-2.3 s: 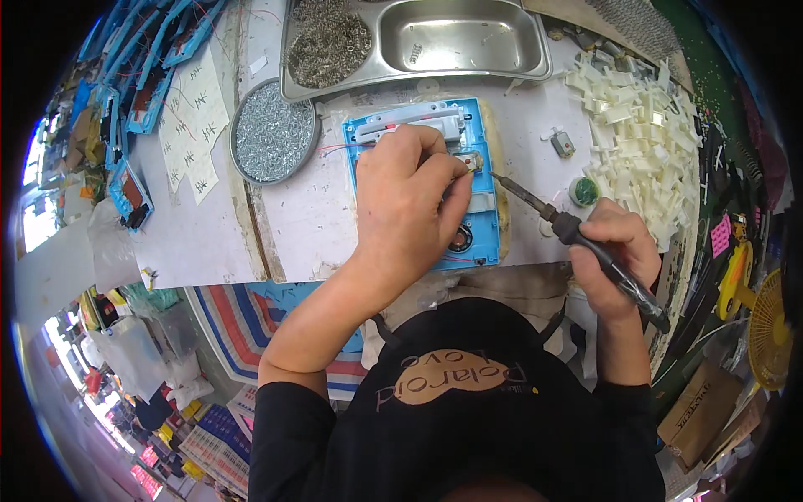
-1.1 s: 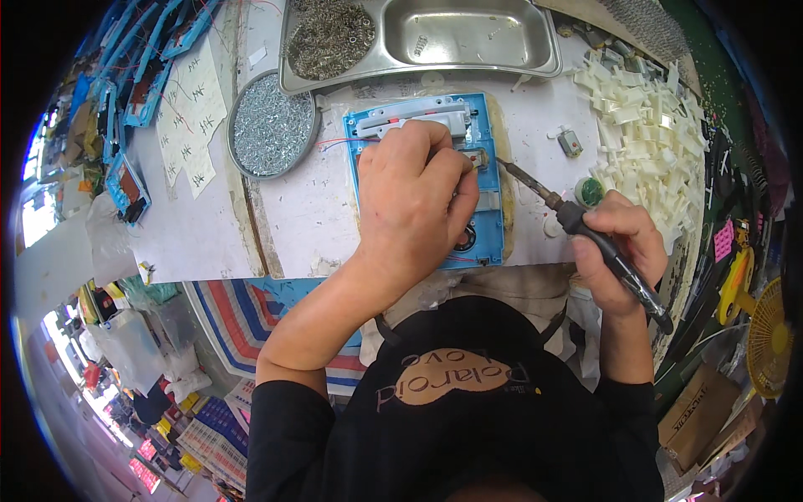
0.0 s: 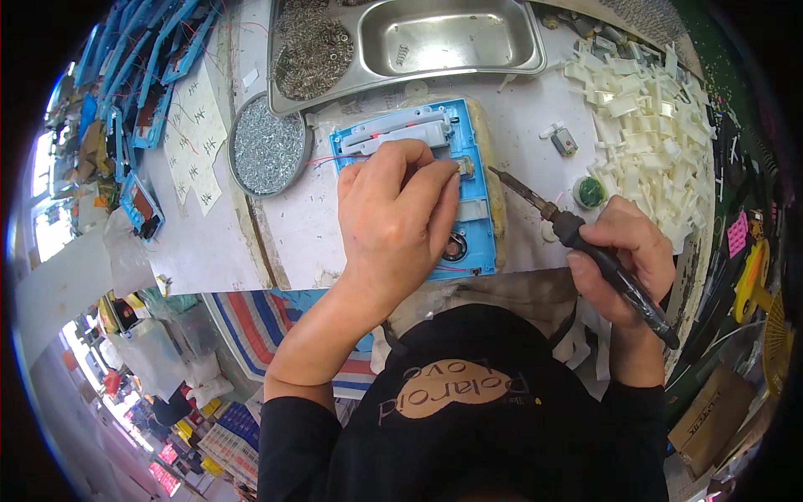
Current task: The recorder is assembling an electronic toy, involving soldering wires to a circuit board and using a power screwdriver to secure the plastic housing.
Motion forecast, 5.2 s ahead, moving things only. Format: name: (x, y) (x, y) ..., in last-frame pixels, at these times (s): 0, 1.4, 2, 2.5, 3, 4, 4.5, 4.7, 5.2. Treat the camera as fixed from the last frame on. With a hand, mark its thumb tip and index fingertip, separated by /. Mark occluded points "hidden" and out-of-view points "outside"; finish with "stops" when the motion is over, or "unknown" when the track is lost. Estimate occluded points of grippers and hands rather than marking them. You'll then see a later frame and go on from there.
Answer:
black soldering iron: (581, 242) (562, 229) (587, 220) (593, 226) (590, 227) (571, 198) (435, 132) (434, 127) (435, 142)
left hand: (451, 182)/(451, 168) (444, 176)/(453, 165) (444, 178)/(452, 165) (441, 189)/(440, 183) (441, 187)/(442, 183) (406, 170)/(405, 163) (404, 172)/(405, 166) (408, 173)/(411, 169) (403, 169)/(401, 169)
right hand: (566, 255)/(588, 229) (544, 237)/(559, 211) (569, 231)/(587, 205) (575, 236)/(596, 212) (571, 238)/(592, 213) (554, 241)/(575, 176) (410, 159)/(377, 93) (415, 152)/(383, 91) (427, 166)/(390, 116)

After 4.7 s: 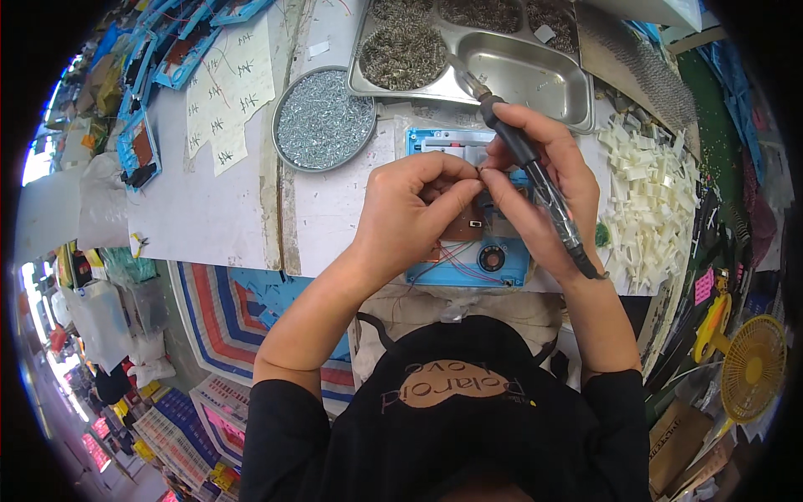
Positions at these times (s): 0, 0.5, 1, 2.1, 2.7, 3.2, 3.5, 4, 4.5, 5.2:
black soldering iron: (523, 154) (520, 167) (603, 190) (551, 164) (524, 159) (575, 245) (555, 244) (552, 242) (565, 247) (555, 238)
right hand: (494, 169)/(496, 112) (498, 184)/(502, 135) (570, 207)/(597, 163) (509, 179)/(523, 124) (493, 178)/(503, 127) (559, 257)/(581, 233) (538, 252)/(553, 231) (533, 249)/(549, 232) (546, 252)/(561, 232) (540, 241)/(550, 219)

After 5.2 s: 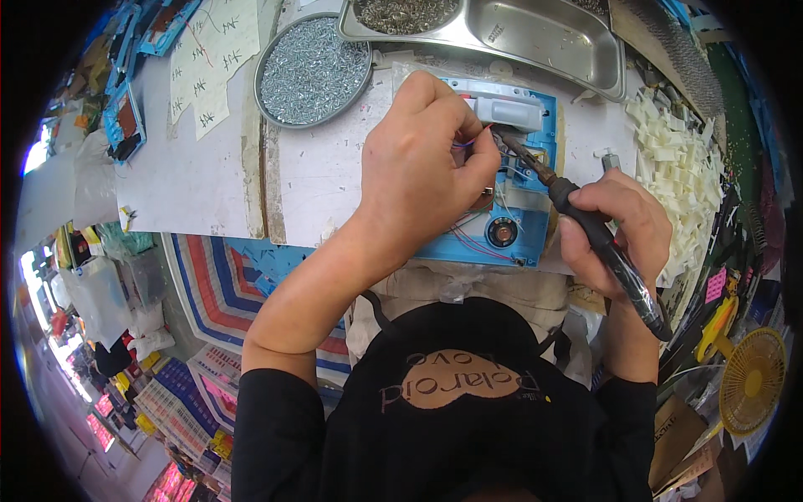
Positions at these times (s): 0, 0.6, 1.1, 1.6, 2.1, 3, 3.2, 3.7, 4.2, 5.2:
black soldering iron: (581, 216) (583, 210) (605, 228) (614, 226) (635, 241) (642, 266) (617, 262) (602, 254) (605, 247) (644, 249)
red and blue wire pair: (464, 142) (469, 141) (464, 142) (467, 138) (457, 126) stops
left hand: (483, 138)/(469, 137) (480, 132)/(469, 135) (481, 139)/(469, 137) (478, 139)/(469, 132) (488, 201)/(509, 188) (494, 204)/(503, 197) (481, 213)/(491, 202) (477, 211)/(490, 205) (480, 211)/(493, 205) (488, 205)/(505, 199)
right hand: (562, 218)/(577, 193) (563, 213)/(581, 186) (583, 235)/(607, 209) (595, 234)/(620, 208) (621, 252)/(645, 230) (633, 280)/(653, 253) (613, 281)/(622, 247) (593, 272)/(602, 240) (588, 253)/(597, 226) (645, 269)/(653, 232)

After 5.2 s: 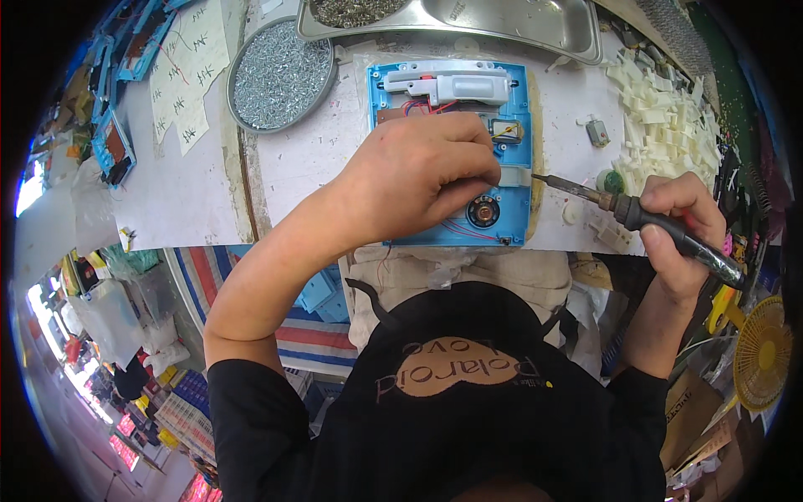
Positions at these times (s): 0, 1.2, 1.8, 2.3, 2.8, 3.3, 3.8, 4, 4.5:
black soldering iron: (640, 218) (615, 232) (627, 229) (622, 231) (600, 236) (601, 234) (622, 242) (705, 261) (768, 303)
left hand: (468, 185)/(484, 177) (471, 191)/(480, 182) (462, 146)/(476, 134) (467, 197)/(487, 188) (467, 199)/(479, 191) (467, 199)/(474, 193) (467, 199)/(474, 193) (466, 199)/(473, 194) (458, 197)/(471, 191)
right hand: (643, 240)/(648, 199) (602, 245)/(608, 212) (619, 246)/(627, 210) (614, 247)/(622, 214) (586, 247)/(595, 218) (578, 247)/(586, 215) (608, 252)/(619, 220) (710, 278)/(716, 246) (774, 290)/(775, 288)

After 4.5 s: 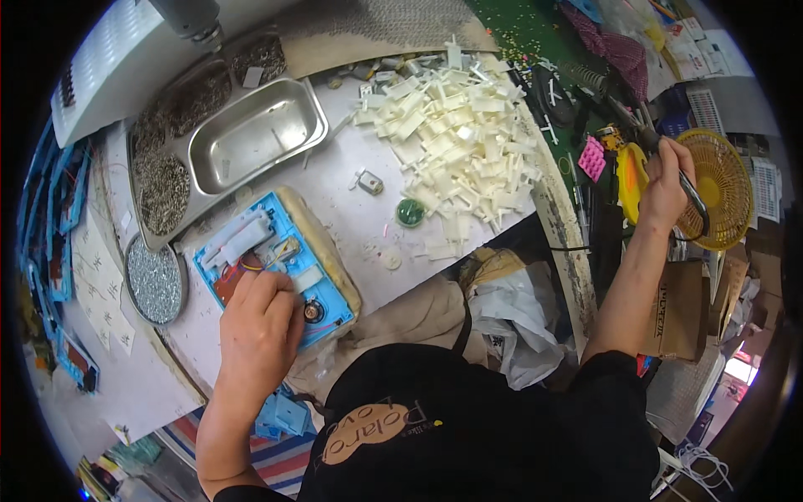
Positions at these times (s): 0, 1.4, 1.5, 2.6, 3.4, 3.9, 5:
left hand: (295, 309)/(294, 303) (270, 312)/(258, 293) (270, 312)/(259, 294) (277, 288)/(274, 259) (284, 283)/(283, 247) (289, 282)/(288, 247) (276, 307)/(280, 289)
right hand: (663, 140)/(662, 137) (319, 298)/(321, 284) (310, 307)/(314, 291) (296, 237)/(315, 222) (303, 232)/(319, 220) (303, 224)/(321, 230) (325, 316)/(324, 302)

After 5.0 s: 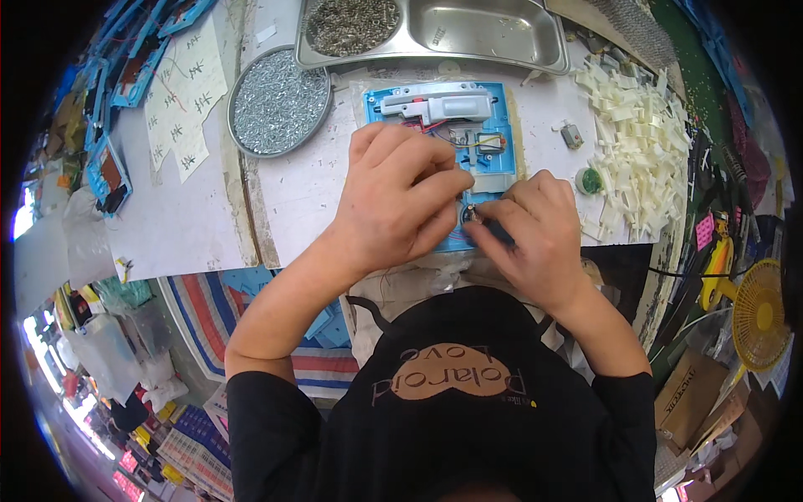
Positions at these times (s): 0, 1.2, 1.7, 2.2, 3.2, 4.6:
left hand: (439, 195)/(466, 178) (439, 216)/(461, 194) (432, 211)/(468, 187) (457, 166)/(474, 137) (451, 171)/(469, 139) (430, 182)/(378, 102)
right hand: (477, 230)/(490, 216) (483, 228)/(483, 208) (481, 227)/(476, 207) (489, 148)/(502, 145) unknown

